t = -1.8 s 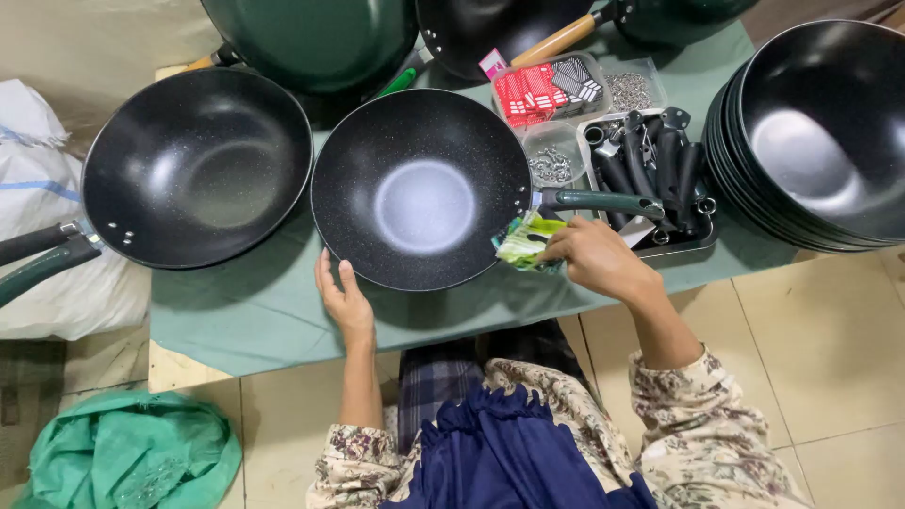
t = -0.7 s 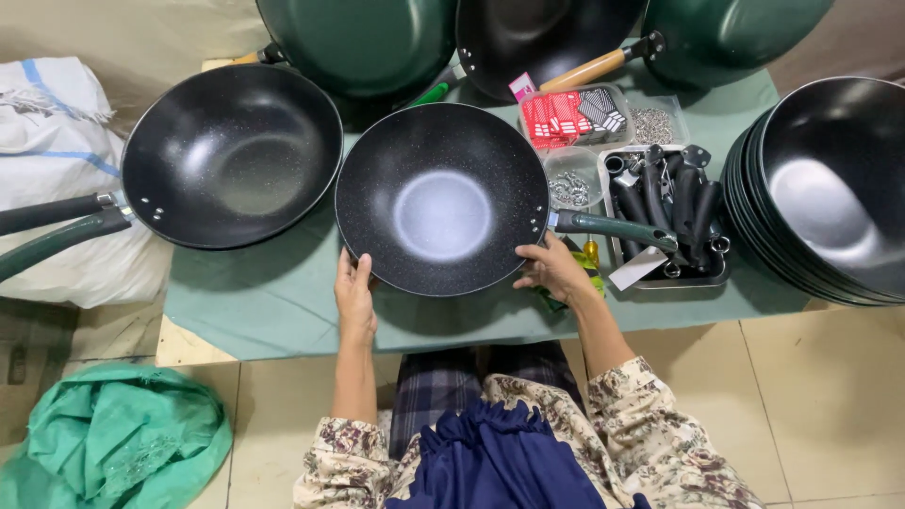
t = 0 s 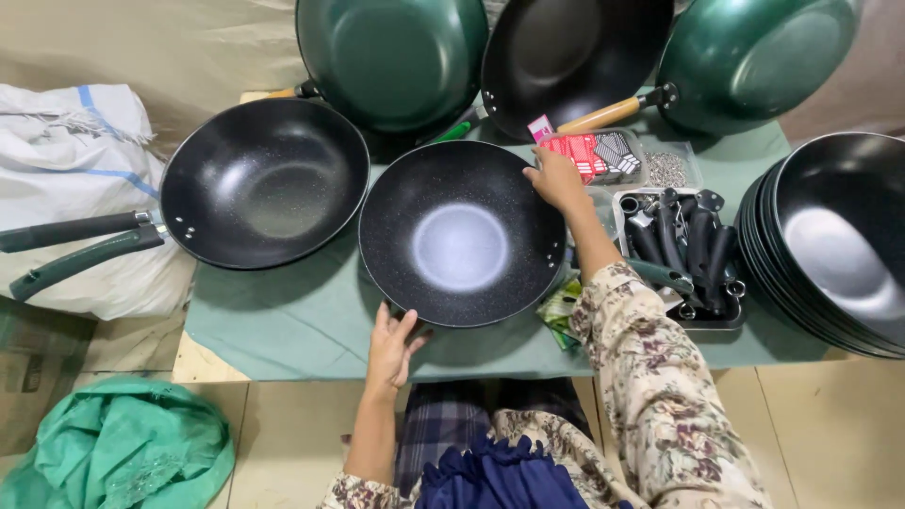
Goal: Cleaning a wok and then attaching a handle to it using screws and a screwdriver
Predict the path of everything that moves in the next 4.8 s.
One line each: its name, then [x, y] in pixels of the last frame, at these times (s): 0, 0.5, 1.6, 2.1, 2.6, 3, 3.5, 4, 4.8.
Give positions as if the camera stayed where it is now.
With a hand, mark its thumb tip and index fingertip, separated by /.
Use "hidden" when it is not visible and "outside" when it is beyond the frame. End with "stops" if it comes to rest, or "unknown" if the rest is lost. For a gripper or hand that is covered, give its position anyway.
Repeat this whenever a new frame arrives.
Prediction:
green wok with dark handle: [462, 233] [462, 223] [464, 153] [480, 196] [493, 254] [489, 275] [487, 262] [476, 229] [456, 207]
left hand: [413, 311]/[388, 294] [419, 309]/[393, 294] [402, 205]/[434, 204] [372, 245]/[402, 231] [391, 286]/[405, 278] [392, 303]/[411, 294] [384, 292]/[393, 288] [367, 208]/[377, 220] [353, 238]/[368, 247]
right hand: [526, 170]/[532, 149] [524, 152]/[525, 139] [545, 110]/[532, 99] [560, 204]/[543, 196] [587, 280]/[581, 265] [590, 280]/[571, 275] [590, 249]/[580, 244] [551, 152]/[543, 147] [558, 208]/[540, 210]

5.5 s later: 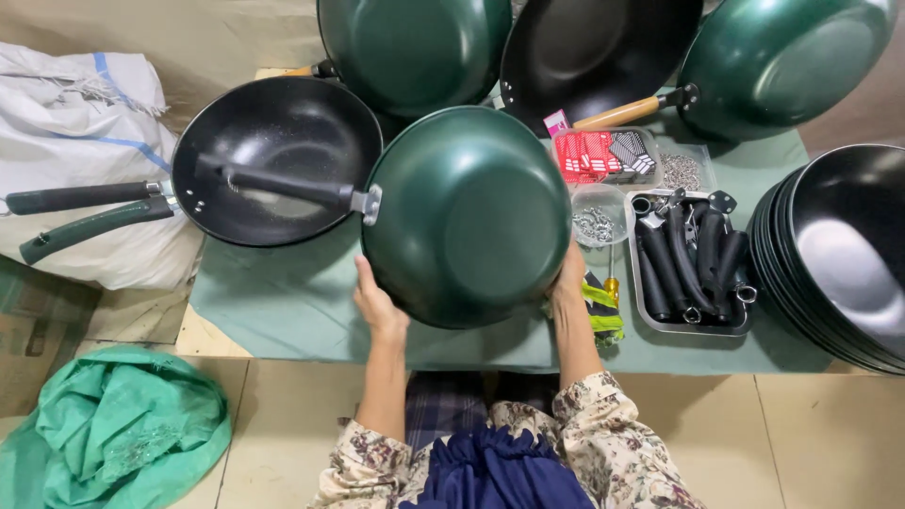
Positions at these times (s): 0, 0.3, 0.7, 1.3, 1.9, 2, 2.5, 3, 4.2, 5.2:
green wok with dark handle: [465, 216] [455, 227] [457, 252] [465, 244] [455, 239] [457, 241] [451, 244] [454, 238] [449, 246] [442, 253]
green patterned cleaning cloth: [601, 311] [601, 311] [601, 311] [569, 319] [496, 289] [429, 275] [307, 252] [204, 316] [375, 298] [459, 189]
left hand: [360, 250]/[380, 253] [332, 232]/[350, 240] [347, 285]/[370, 289] [365, 253]/[386, 268] [328, 302]/[352, 278] [327, 305]/[355, 280] [331, 302]/[357, 279] [344, 302]/[362, 290] [338, 280]/[365, 268] [333, 285]/[363, 276]
right hand: [566, 223]/[555, 229] [564, 212]/[556, 214] [560, 229]/[553, 218] [559, 310]/[555, 295] [552, 265]/[555, 238] [511, 242]/[514, 215] [375, 259]/[365, 225] [272, 318]/[252, 286] [399, 325]/[386, 309] [465, 201]/[468, 182]

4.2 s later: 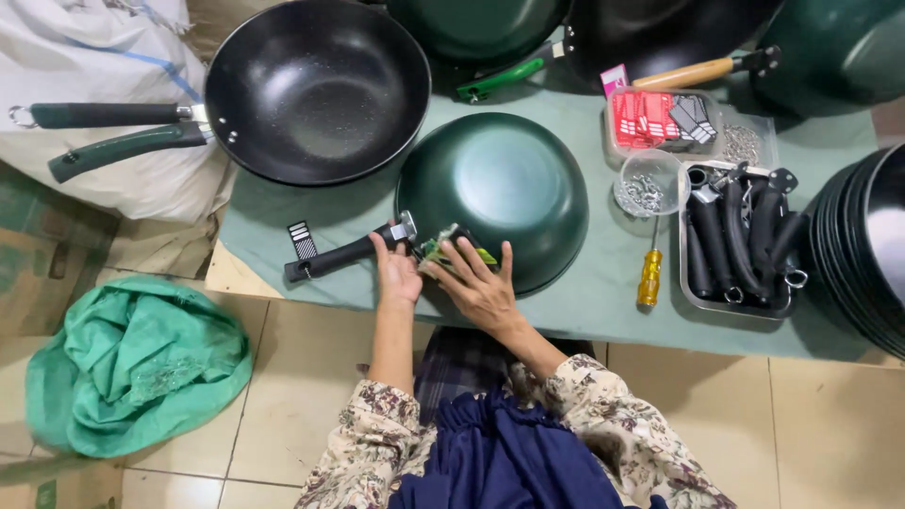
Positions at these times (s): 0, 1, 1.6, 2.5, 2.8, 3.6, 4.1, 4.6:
green wok with dark handle: [492, 204] [482, 210] [484, 211] [490, 215] [517, 222] [509, 184] [506, 183] [515, 174]
green patterned cleaning cloth: [452, 250] [525, 147] [408, 177] [462, 145] [444, 175] [598, 148] [588, 138] [590, 188]
left hand: [372, 229]/[397, 219] [365, 234]/[395, 228] [368, 236]/[393, 233] [372, 252]/[389, 236] [402, 232]/[418, 226] [383, 180]/[402, 171] [387, 176]/[406, 167] [397, 158]/[417, 157]
right hand: [438, 280]/[427, 263] [515, 156]/[518, 136] [390, 218]/[394, 204] [441, 166]/[447, 152] [420, 210]/[426, 195] [609, 145]/[605, 131] [595, 134]/[593, 116] [587, 200]/[596, 175]

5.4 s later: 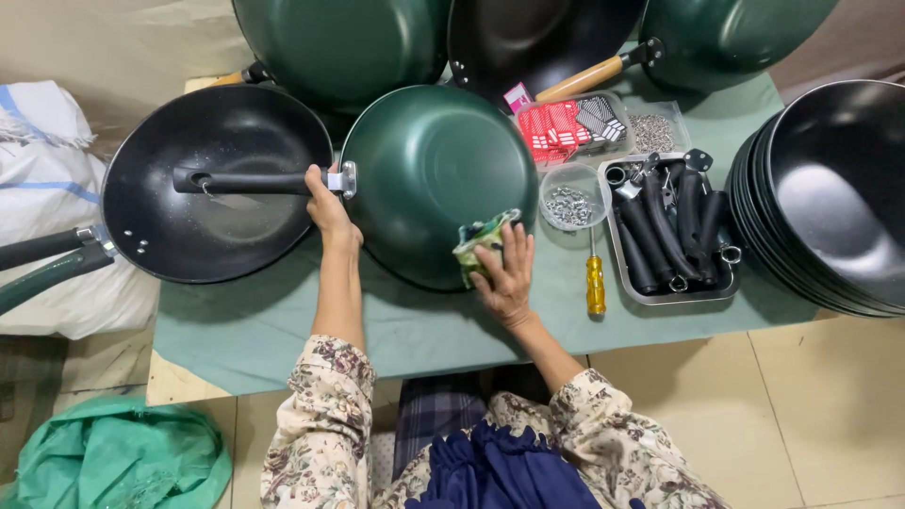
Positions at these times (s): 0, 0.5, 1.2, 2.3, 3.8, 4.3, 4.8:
green wok with dark handle: [438, 188] [436, 186] [435, 187] [418, 194] [446, 222] [428, 230] [436, 235]
green patterned cleaning cloth: [484, 243] [455, 158] [411, 113] [515, 135] [390, 136] [539, 166] [571, 177]
left hand: [315, 164]/[341, 162] [310, 166]/[335, 162] [305, 177]/[329, 170] [275, 243]/[307, 213] [298, 265]/[328, 239] [281, 288]/[312, 273] [273, 249]/[306, 234]
right hand: [470, 272]/[475, 246] [445, 182]/[446, 149] [399, 134]/[397, 110] [526, 144]/[520, 117] [379, 145]/[397, 119] [540, 148]/[528, 157] [582, 153]/[557, 170]

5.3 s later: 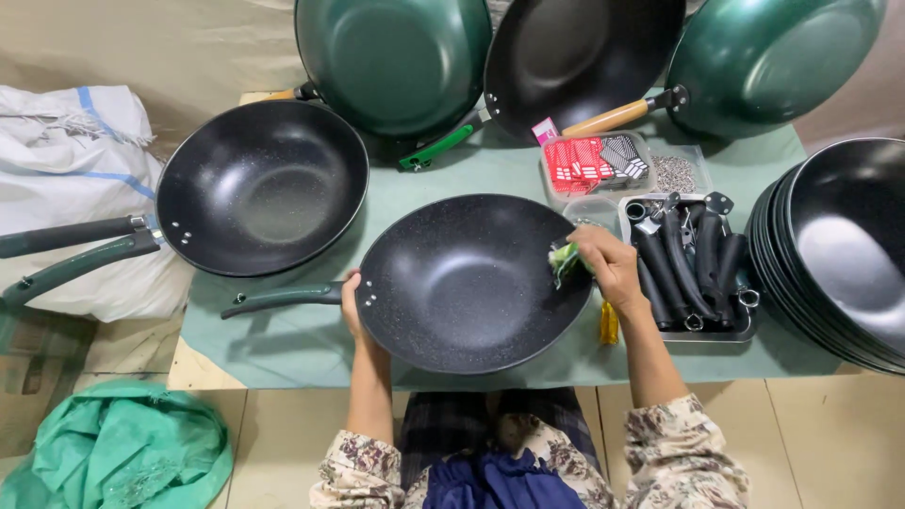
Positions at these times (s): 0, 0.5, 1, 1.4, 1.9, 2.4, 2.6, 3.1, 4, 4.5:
green wok with dark handle: [474, 283] [475, 297] [480, 275] [484, 253] [487, 258] [486, 255] [486, 254] [486, 250] [490, 265] [369, 172]
green patterned cleaning cloth: [567, 259] [541, 278] [430, 301] [497, 277] [381, 230] [510, 163] [557, 205] [608, 306] [576, 294] [576, 294]
left hand: [360, 272]/[363, 268] [369, 277]/[366, 275] [370, 271]/[365, 272] [373, 252]/[368, 256] [354, 252]/[371, 252] [363, 248]/[378, 251] [362, 251]/[379, 250] [365, 250]/[379, 249] [314, 298]/[318, 293] [128, 262]/[141, 255]
right hand: [579, 243]/[570, 243] [532, 308]/[523, 280] [436, 327]/[413, 298] [497, 295]/[491, 265] [375, 251]/[376, 218] [509, 171]/[501, 149] [564, 221]/[557, 190] [617, 304]/[621, 284] [570, 314]/[578, 288] [465, 221]/[465, 196]

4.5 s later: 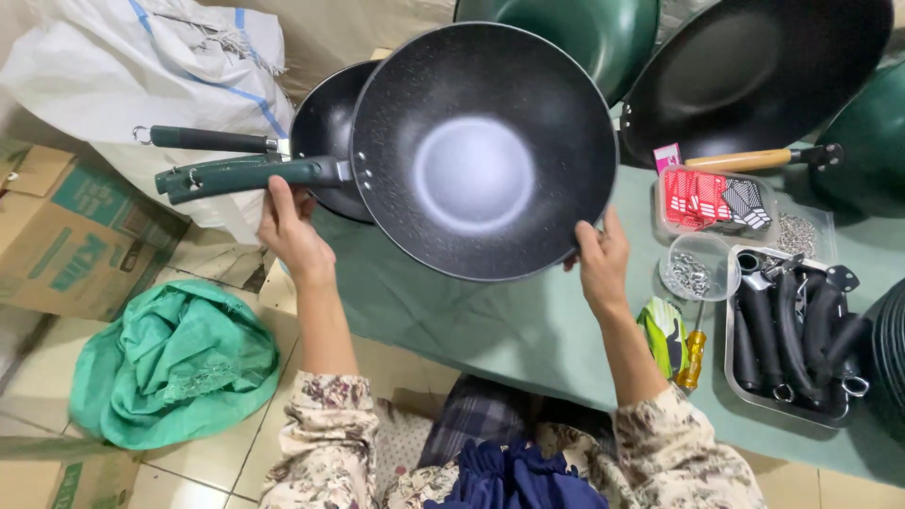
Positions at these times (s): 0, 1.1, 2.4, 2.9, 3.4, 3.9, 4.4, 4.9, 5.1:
green wok with dark handle: [484, 151] [374, 139] [400, 129] stops
black wok without handle: outside outside outside outside outside outside [860, 242] [733, 202] [709, 210]
left hand: [276, 179]/[283, 175] [216, 175]/[237, 188] [623, 233]/[634, 220] [899, 318]/[873, 293] outside outside/[903, 277] [696, 271]/[700, 260] [635, 328]/[628, 280] [620, 319]/[622, 308]
right hand: [581, 224]/[588, 199] [464, 160]/[474, 149] [794, 305]/[793, 284] outside outside outside outside [899, 240]/outside [854, 222]/[870, 195]

